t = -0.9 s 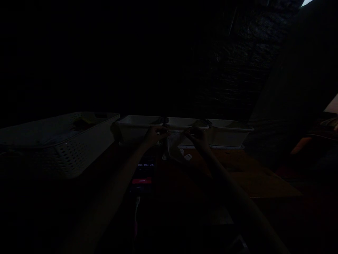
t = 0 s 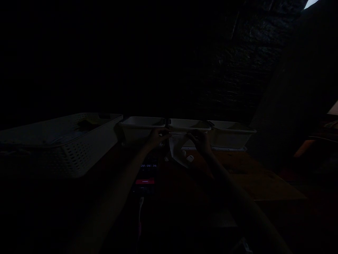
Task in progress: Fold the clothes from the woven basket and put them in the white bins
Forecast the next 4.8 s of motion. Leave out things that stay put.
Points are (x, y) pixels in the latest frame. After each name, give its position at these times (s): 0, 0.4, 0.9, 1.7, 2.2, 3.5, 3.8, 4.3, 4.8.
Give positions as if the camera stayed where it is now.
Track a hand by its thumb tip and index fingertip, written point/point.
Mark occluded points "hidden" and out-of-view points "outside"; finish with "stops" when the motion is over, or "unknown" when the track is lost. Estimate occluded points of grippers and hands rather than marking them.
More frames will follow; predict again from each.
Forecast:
left hand: (172, 135)/(172, 133) (172, 134)/(172, 133) (173, 130)/(173, 128) (165, 122)/(167, 123) (173, 128)/(180, 134) (175, 134)/(178, 126) (175, 133)/(174, 124) (180, 141)/(179, 143) (174, 131)/(175, 131)
right hand: (188, 135)/(188, 135) (188, 135)/(187, 135) (181, 142)/(180, 135) (187, 137)/(187, 139) (197, 128)/(193, 131) (188, 132)/(188, 137) (191, 131)/(190, 134) (191, 131)/(191, 127) (185, 135)/(190, 129)

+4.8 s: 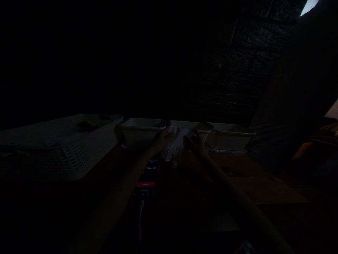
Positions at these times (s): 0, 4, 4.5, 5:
thin white cloth: (177, 144) (181, 137) stops
left hand: (174, 132)/(175, 132) (174, 140)/(174, 131) (174, 140)/(175, 132) (178, 142)/(176, 130)

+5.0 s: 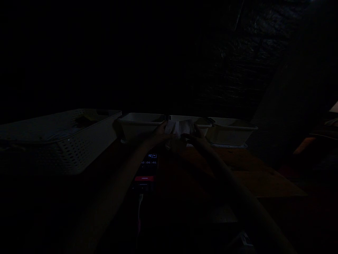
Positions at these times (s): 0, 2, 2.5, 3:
thin white cloth: (179, 133) (177, 140) (177, 139) (179, 138)
left hand: (177, 136)/(176, 124) (174, 126)/(174, 126) stops
right hand: (186, 133)/(190, 123) (191, 128)/(191, 131) (191, 127)/(188, 129) (193, 126)/(192, 130)

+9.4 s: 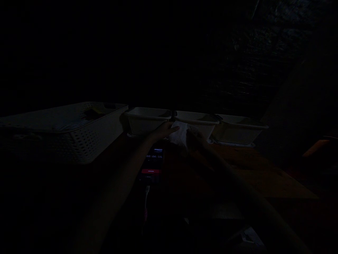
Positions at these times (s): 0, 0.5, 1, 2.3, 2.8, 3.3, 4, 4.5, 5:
thin white cloth: (180, 135) (178, 137) (183, 136) (181, 135) (180, 134) (186, 137) (193, 156) stops
left hand: (181, 128)/(180, 130) (179, 129)/(172, 133) (178, 122)/(179, 127) (184, 130)/(182, 129) (172, 120)/(171, 119) (176, 126)/(178, 124) (176, 148)/(179, 147) (175, 146)/(178, 142) (172, 159)/(178, 151)

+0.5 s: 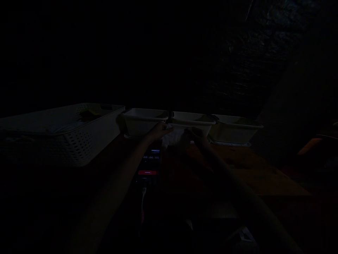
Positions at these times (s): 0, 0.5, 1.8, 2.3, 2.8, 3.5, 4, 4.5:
thin white cloth: (175, 138) (179, 136) (178, 135) (177, 135) (183, 137) (191, 156) stops
left hand: (175, 129)/(169, 134) (175, 123)/(176, 128) (181, 131)/(179, 130) (168, 121)/(168, 120) (173, 127)/(175, 125) (173, 149)/(176, 147) (172, 146)/(175, 143) (169, 159)/(175, 152)

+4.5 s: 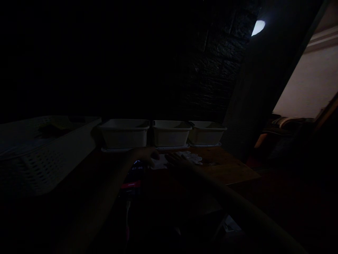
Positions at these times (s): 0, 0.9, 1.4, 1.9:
right hand: (172, 168)/(166, 162) (187, 168)/(184, 162) unknown

